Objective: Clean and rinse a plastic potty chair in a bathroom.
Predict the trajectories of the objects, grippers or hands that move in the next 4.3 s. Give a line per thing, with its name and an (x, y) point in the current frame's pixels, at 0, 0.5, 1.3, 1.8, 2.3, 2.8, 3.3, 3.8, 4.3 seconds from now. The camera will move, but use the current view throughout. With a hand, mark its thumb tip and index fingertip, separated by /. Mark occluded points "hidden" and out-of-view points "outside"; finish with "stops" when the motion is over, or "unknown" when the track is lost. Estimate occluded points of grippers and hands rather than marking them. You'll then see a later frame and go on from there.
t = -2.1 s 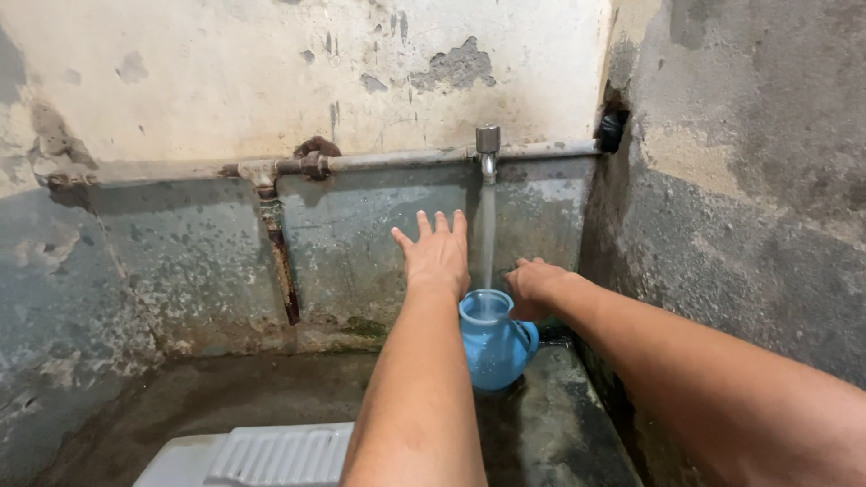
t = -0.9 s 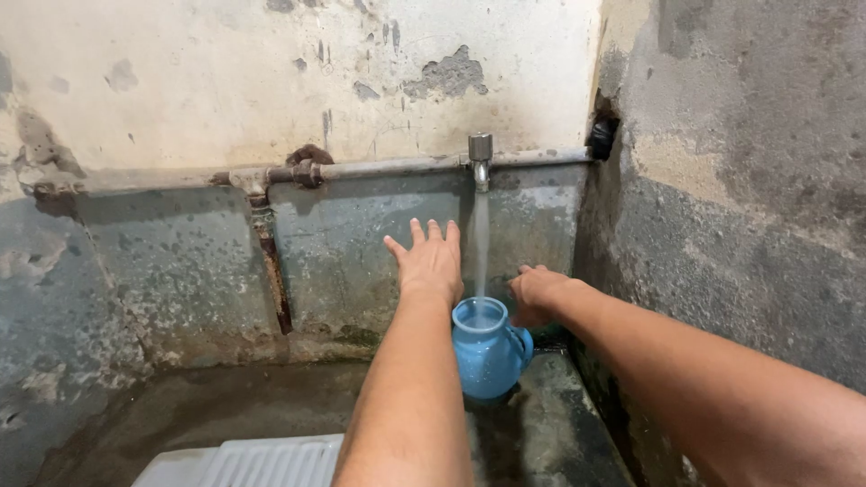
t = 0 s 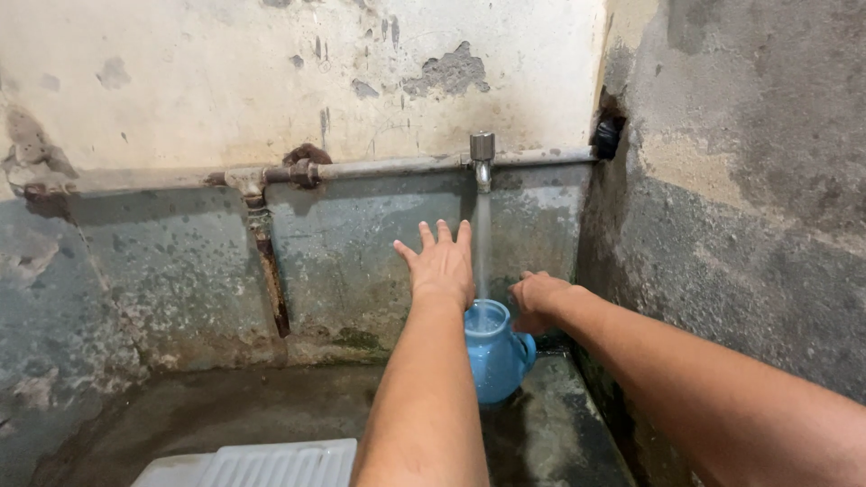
metal tap knob: (482, 145) (482, 145) (482, 145) (482, 145) (490, 127) (496, 123) (502, 119) (510, 114) (510, 114)
left hand: (459, 285)/(462, 221) (460, 286)/(463, 224) (454, 167)/(451, 99) (442, 103)/(453, 80) (451, 118)/(454, 114) (455, 124)/(453, 114) (440, 138)/(451, 125) (293, 175)/(300, 141) outside
right hand: (517, 333)/(515, 294) (528, 325)/(525, 301) (496, 139)/(507, 120) (466, 99)/(451, 67) (472, 146)/(469, 150) (470, 132)/(487, 128) (477, 117)/(484, 118) (357, 191)/(351, 164) outside

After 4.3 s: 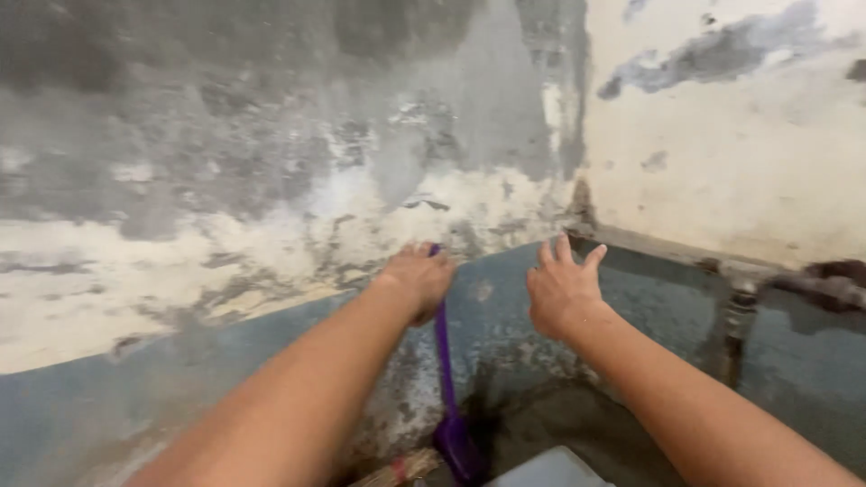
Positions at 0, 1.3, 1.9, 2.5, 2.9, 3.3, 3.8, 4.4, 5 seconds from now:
teal plastic potty chair: hidden outside outside outside outside outside outside (456, 451) outside
left hand: (418, 299)/(452, 258) outside outside outside outside outside outside (402, 372)/(394, 348) (667, 416)/(658, 397)
right hand: (534, 312)/(537, 273) outside outside outside outside outside (253, 458)/(270, 426) (561, 420)/(570, 408) outside

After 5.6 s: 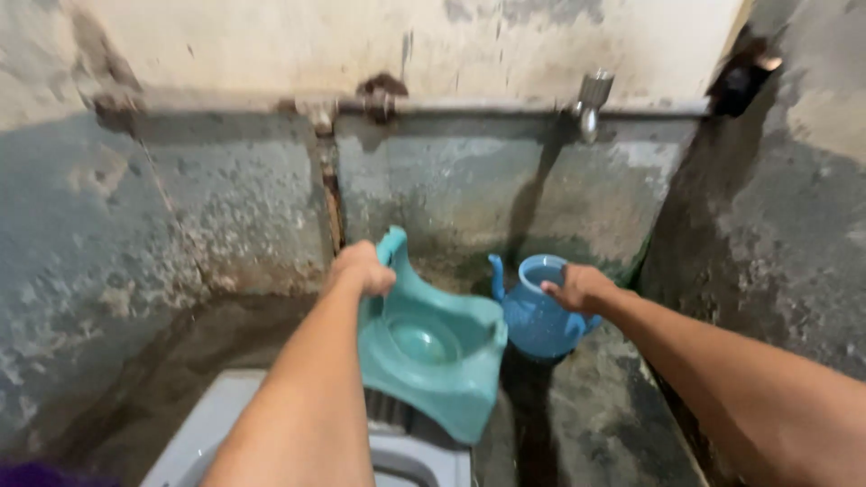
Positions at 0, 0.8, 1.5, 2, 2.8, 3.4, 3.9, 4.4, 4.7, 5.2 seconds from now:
blue plastic water jug with spout: (544, 311) (536, 316) (566, 373) (593, 353) (604, 366) (552, 345) (549, 323) (585, 330) (590, 329) (576, 301)
teal plastic potty chair: (428, 345) (412, 359) (414, 356) (417, 355) (416, 360) (421, 363) (427, 340) (426, 302) (421, 299) (428, 304)
left hand: (384, 287)/(376, 272) (365, 306)/(363, 288) (377, 303)/(369, 277) (374, 305)/(367, 279) (372, 310)/(364, 278) (377, 310)/(374, 285) (413, 279)/(422, 249) (426, 314)/(428, 299) (436, 330)/(420, 310) (443, 362)/(421, 308)
right hand: (542, 286)/(570, 285) (540, 289)/(571, 302) (562, 315)/(576, 322) (585, 302)/(598, 300) (588, 311)/(605, 312) (527, 271)/(558, 277) (533, 245)/(560, 253) (556, 250)/(584, 257) (568, 254)/(588, 258) (556, 215)/(592, 223)

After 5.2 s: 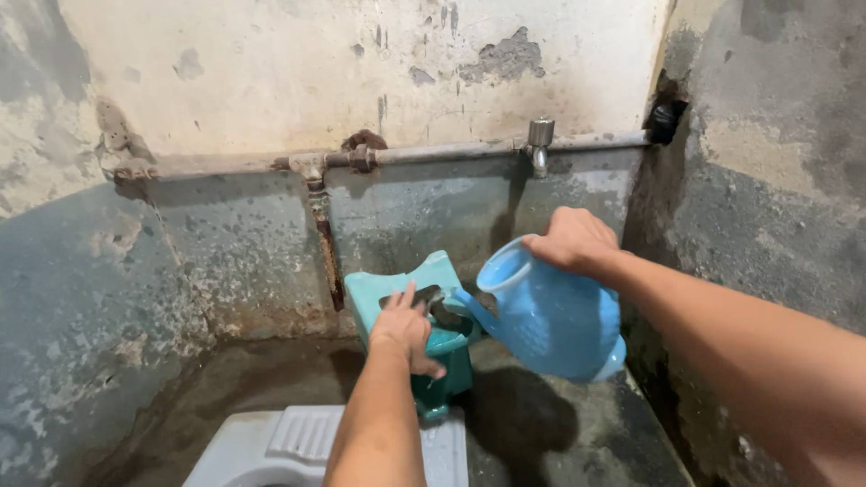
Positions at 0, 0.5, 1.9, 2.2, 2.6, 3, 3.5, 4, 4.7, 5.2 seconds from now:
blue plastic water jug with spout: (552, 317) (538, 313) (600, 292) (588, 298) (540, 324) (490, 340) (478, 340) (502, 349) (502, 356) (519, 346)
teal plastic potty chair: (422, 331) (417, 346) (442, 384) (424, 372) (404, 375) (381, 397) (385, 398) (379, 392) (384, 404) (367, 406)
left hand: (437, 382)/(415, 333) (398, 344)/(376, 296) (409, 362)/(395, 301) (382, 359)/(403, 323) (342, 388)/(361, 359) (320, 382)/(318, 330) (325, 384)/(329, 367) (324, 358)/(332, 343) (328, 345)/(325, 338) (315, 352)/(309, 349)
right hand: (528, 242)/(560, 248) (503, 244)/(524, 244) (560, 219)/(582, 222) (543, 227)/(567, 226) (499, 257)/(524, 257) (457, 267)/(481, 267) (433, 289)/(453, 280) (458, 300)/(472, 294) (474, 317)/(482, 309) (498, 302)/(499, 296)

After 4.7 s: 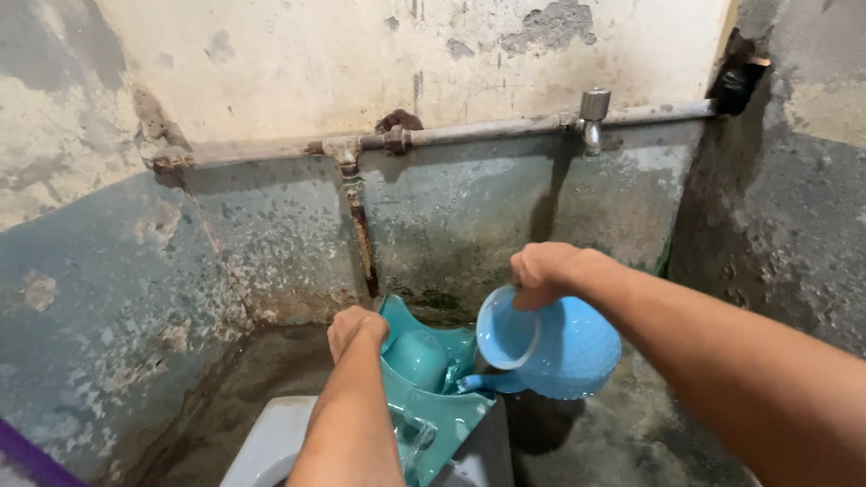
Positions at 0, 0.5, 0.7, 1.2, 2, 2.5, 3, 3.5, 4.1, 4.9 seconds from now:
blue plastic water jug with spout: (552, 344) (570, 333) (583, 328) (570, 329) (565, 305) (573, 324) (575, 326) (615, 309) (601, 309) (586, 296)
teal plastic potty chair: (426, 390) (407, 391) (406, 391) (403, 368) (427, 355) (447, 335) (439, 337) (454, 340) (472, 379) (450, 374)
left hand: (368, 330)/(365, 323) (355, 336)/(349, 332) (350, 341)/(347, 334) (360, 331)/(376, 315) (411, 312)/(418, 313) (461, 307)/(468, 304) (430, 289)/(396, 240) (421, 303)/(389, 276) (460, 277)/(425, 273) (446, 310)/(425, 289)
right hand: (521, 303)/(529, 294) (547, 286)/(548, 280) (557, 275)/(555, 271) (520, 260)/(538, 254) (525, 219)/(549, 219) (529, 240)/(554, 236) (534, 240)/(556, 236) (568, 223)/(596, 221) (550, 228)/(578, 223) (545, 214)/(571, 214)

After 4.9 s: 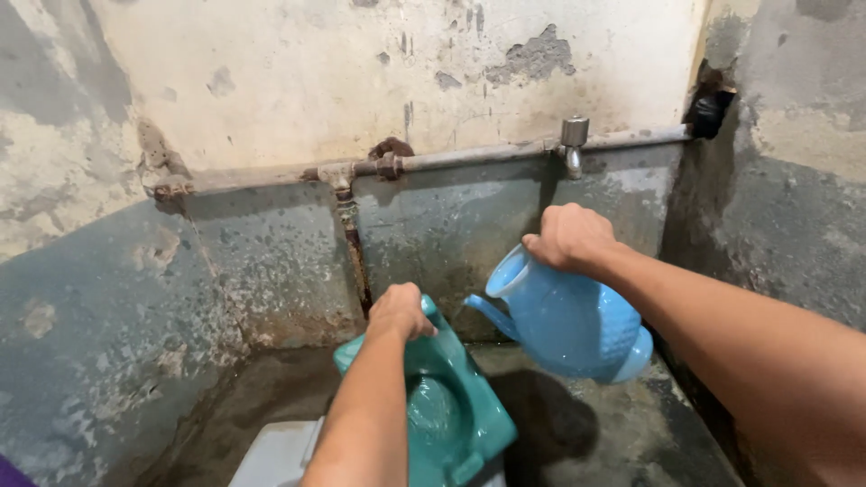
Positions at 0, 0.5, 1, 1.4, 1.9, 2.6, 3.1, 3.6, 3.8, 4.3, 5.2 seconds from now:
blue plastic water jug with spout: (568, 319) (561, 319) (554, 310) (552, 285) (548, 297) (544, 291) (543, 300) (540, 305) (542, 309) (560, 303) (533, 288)
teal plastic potty chair: (438, 399) (446, 393) (439, 385) (418, 311) (420, 334) (446, 355) (444, 355) (434, 372) (435, 372) (436, 364) (457, 354)
left hand: (434, 335)/(414, 314) (443, 327)/(420, 307) (444, 335)/(433, 315) (431, 315)/(439, 311) (406, 313)/(420, 296) (438, 278)/(424, 266) (439, 283)/(424, 262) (400, 277)/(393, 278) (374, 293)/(379, 296) (423, 293)/(413, 283) (403, 294)/(398, 297)
right hand: (527, 241)/(552, 240) (517, 245)/(536, 247) (517, 232)/(538, 236) (526, 201)/(548, 210) (506, 229)/(526, 230) (510, 216)/(532, 226) (508, 217)/(530, 226) (507, 216)/(530, 228) (513, 215)/(536, 224) (527, 215)/(549, 226) (476, 212)/(503, 229)

